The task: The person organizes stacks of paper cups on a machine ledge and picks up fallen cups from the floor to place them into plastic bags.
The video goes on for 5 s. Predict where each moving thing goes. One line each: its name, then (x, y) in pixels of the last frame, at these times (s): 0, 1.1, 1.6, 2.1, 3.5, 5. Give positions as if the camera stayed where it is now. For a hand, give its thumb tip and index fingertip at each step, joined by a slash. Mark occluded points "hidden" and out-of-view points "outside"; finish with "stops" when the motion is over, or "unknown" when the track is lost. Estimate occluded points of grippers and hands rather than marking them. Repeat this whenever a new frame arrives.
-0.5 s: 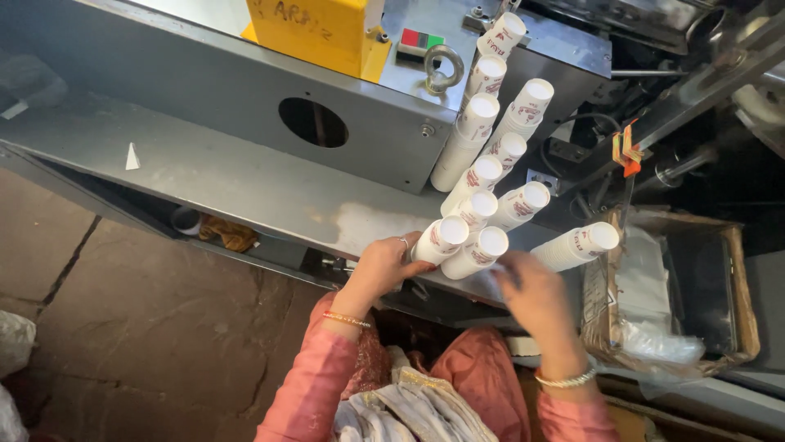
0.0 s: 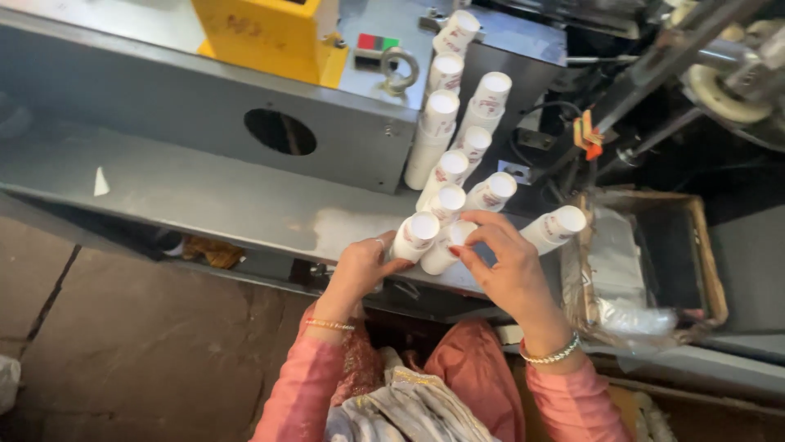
stack of white paper cups: (551, 230) (551, 230) (551, 230) (551, 230) (551, 230) (470, 265)
clear plastic bag: hidden hidden hidden hidden (476, 423) (491, 305)
left hand: (411, 264)/(399, 238) (435, 307)/(419, 314) (439, 316)/(420, 323) (403, 315)/(383, 327) (450, 407)/(452, 406) (445, 274)/(443, 273)
right hand: (462, 247)/(473, 241) (515, 280)/(531, 269) (517, 135)/(528, 125) (522, 55)/(541, 36) (511, 386)/(496, 392) (479, 239)/(479, 242)

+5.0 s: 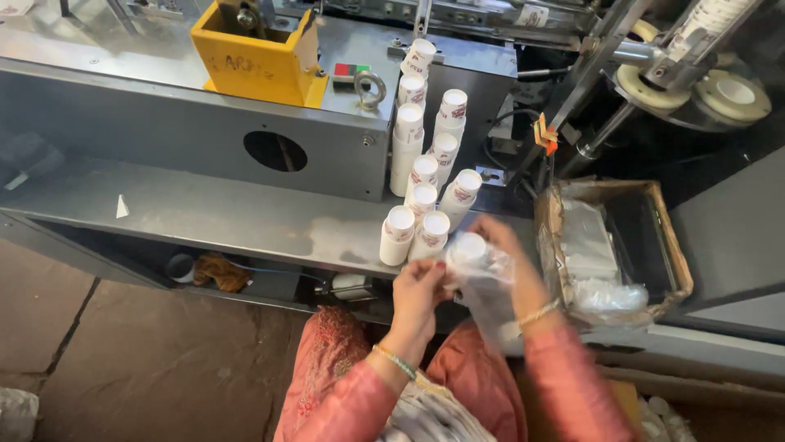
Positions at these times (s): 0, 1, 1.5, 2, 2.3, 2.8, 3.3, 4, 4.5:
stack of white paper cups: (465, 259) (505, 383) hidden hidden hidden hidden hidden hidden hidden
clear plastic bag: (487, 292) (511, 377) hidden hidden hidden hidden hidden hidden hidden
clear plastic bag: hidden hidden (593, 224) (588, 221) (546, 311) (477, 332) (454, 324) (471, 331) (479, 345)
left hand: (441, 265)/(439, 266) (523, 355)/(527, 336) (488, 317)/(487, 318) (480, 308)/(479, 312) (524, 308)/(521, 285) (412, 264)/(416, 265) (456, 286)/(446, 298) (463, 320)/(481, 308) (460, 309)/(467, 311)
right hand: (470, 234)/(470, 237) (526, 380)/(542, 369) (584, 234)/(594, 230) (604, 230)/(602, 223) (576, 314)/(576, 297) (531, 320)/(531, 316) (488, 218)/(490, 209) (498, 254)/(500, 239) (501, 316)/(493, 323)

